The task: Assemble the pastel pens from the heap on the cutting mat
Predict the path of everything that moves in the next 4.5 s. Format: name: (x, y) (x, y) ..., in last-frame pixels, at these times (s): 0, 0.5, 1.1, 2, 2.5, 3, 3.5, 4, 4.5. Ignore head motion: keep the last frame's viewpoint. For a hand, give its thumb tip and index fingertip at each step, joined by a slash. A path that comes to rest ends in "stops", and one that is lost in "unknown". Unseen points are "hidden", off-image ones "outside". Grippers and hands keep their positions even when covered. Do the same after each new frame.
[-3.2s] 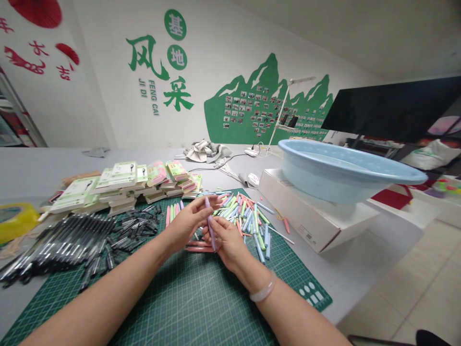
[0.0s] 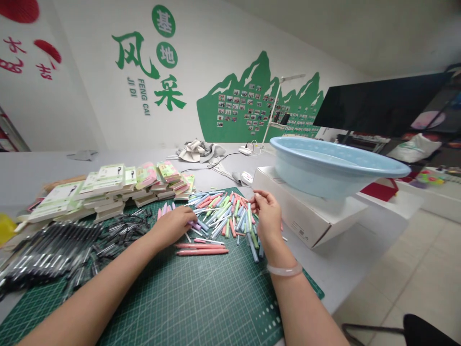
lavender pen barrel: hidden hidden (210, 225) (252, 206) (258, 204) stops
left hand: (191, 223)/(196, 225) (196, 221)/(200, 222) (213, 217)/(211, 220) (207, 222)/(210, 222) (222, 223)/(229, 215) (230, 242)/(238, 224) (236, 211)/(245, 211) (241, 208)/(243, 206) (245, 202)/(245, 203)
right hand: (257, 194)/(255, 192) (262, 194)/(262, 192) (217, 213)/(215, 211) (253, 193)/(247, 197) (260, 191)/(253, 197) stops

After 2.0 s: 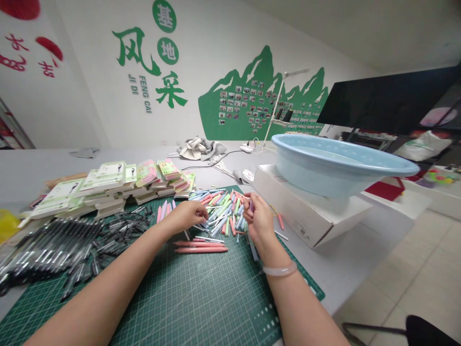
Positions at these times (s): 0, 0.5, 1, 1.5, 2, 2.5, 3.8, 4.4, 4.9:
lavender pen barrel: (251, 205) (258, 202) (257, 202) (260, 200) (259, 201) (257, 201) (223, 217) (227, 220) (235, 220)
left hand: (206, 220)/(209, 221) (222, 222)/(228, 213) (229, 240)/(238, 223) (236, 209)/(245, 210) (241, 207)/(243, 205) (245, 200)/(245, 202) (203, 204)/(210, 202) (204, 207)/(205, 205) (202, 207)/(202, 205)
right hand: (253, 191)/(247, 196) (260, 190)/(253, 196) (259, 191)/(253, 196) (262, 190)/(255, 196) (261, 190)/(254, 196) (258, 190)/(252, 196) (226, 204)/(221, 206) (224, 216)/(218, 214) (234, 207)/(235, 206)

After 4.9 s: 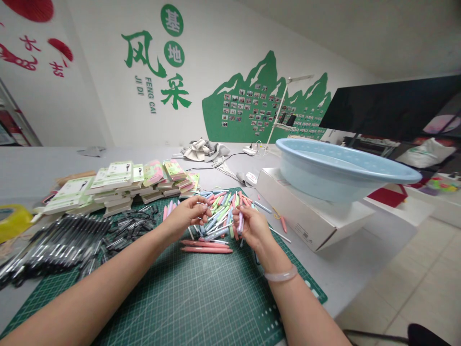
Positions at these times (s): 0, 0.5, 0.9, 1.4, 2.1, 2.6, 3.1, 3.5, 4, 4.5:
lavender pen barrel: (241, 221) (244, 208) (245, 207) (229, 217) (231, 218) (230, 218) (229, 218) (230, 216) (221, 218) (217, 218)
left hand: (209, 207)/(209, 205) (197, 207)/(197, 205) (191, 228)/(194, 229) (203, 226)/(207, 225) (205, 201)/(207, 202) (212, 205)/(217, 205) (216, 211)/(221, 211) (219, 213)/(222, 202) (211, 206)/(209, 202) (215, 211)/(213, 208)
right hand: (239, 208)/(240, 207) (238, 207)/(237, 206) (238, 207)/(238, 207) (220, 220)/(220, 219) (221, 218)/(218, 214) (219, 219)/(217, 217) (218, 219)/(216, 218) (220, 215)/(218, 215) (218, 220)/(212, 216) unknown

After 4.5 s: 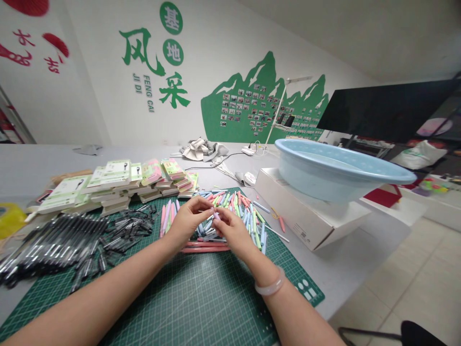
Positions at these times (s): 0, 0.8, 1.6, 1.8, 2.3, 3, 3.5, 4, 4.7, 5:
lavender pen barrel: (217, 217) (216, 217) (224, 218) (229, 214) (231, 216) (234, 215) (235, 215) (235, 210) (220, 220) (225, 218)
white pen refill: hidden hidden hidden hidden hidden hidden (216, 223) (218, 194) (216, 204) (222, 208)
left hand: (215, 211)/(212, 207) (214, 214)/(213, 213) (213, 213)/(219, 198) (207, 205)/(213, 195) (203, 209)/(212, 208) (195, 223)/(199, 225) (211, 227)/(212, 228) (211, 201)/(212, 200) (217, 208)/(220, 206) (226, 203)/(224, 205)

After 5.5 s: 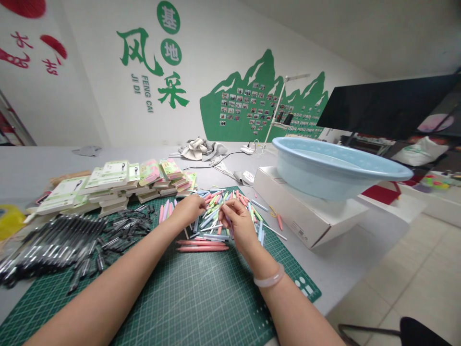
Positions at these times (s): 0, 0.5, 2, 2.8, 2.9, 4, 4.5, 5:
lavender pen barrel: (226, 218) (226, 219) (227, 219) (210, 225) (207, 231) (213, 230) (242, 213) (248, 211)
white pen refill: (223, 207) (223, 206) (222, 204) (212, 217) (209, 221) (216, 219) (251, 196) (257, 197)
left hand: (205, 209)/(206, 211) (207, 213)/(206, 216) (223, 196)/(223, 193) (207, 215)/(209, 213) (205, 219)/(206, 219) (205, 201)/(211, 203) (223, 215)/(230, 205) (212, 218)/(219, 203)
right hand: (225, 206)/(225, 210) (223, 207)/(223, 210) (224, 207)/(223, 210) (206, 224)/(211, 217) (201, 229)/(207, 219) (210, 227)/(209, 225) (243, 204)/(241, 203) (251, 202)/(248, 201)

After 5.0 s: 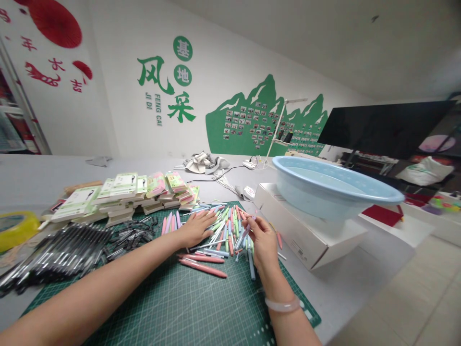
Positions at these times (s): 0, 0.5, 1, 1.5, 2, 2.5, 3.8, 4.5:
lavender pen barrel: (248, 228) (251, 226) (248, 228) (245, 230) (223, 242) (223, 245) (208, 242) (201, 238)
white pen refill: (256, 214) (259, 213) (256, 214) (252, 215) (225, 226) (221, 224) hidden hidden
lavender pen top section: hidden hidden hidden hidden (214, 201) (218, 205) (202, 220) (195, 218)
left hand: (213, 233)/(220, 218) (207, 216)/(211, 211) (231, 241)/(232, 223) (206, 215)/(205, 215) (215, 202)/(216, 204) (221, 207)/(219, 206) (204, 224)/(205, 224) (201, 220)/(199, 211)
right hand: (250, 219)/(247, 218) (252, 218)/(250, 217) (250, 219)/(248, 217) (245, 221)/(243, 219) (221, 235)/(218, 234) (219, 237)/(216, 235) (201, 238)/(207, 236) (199, 232)/(201, 234)

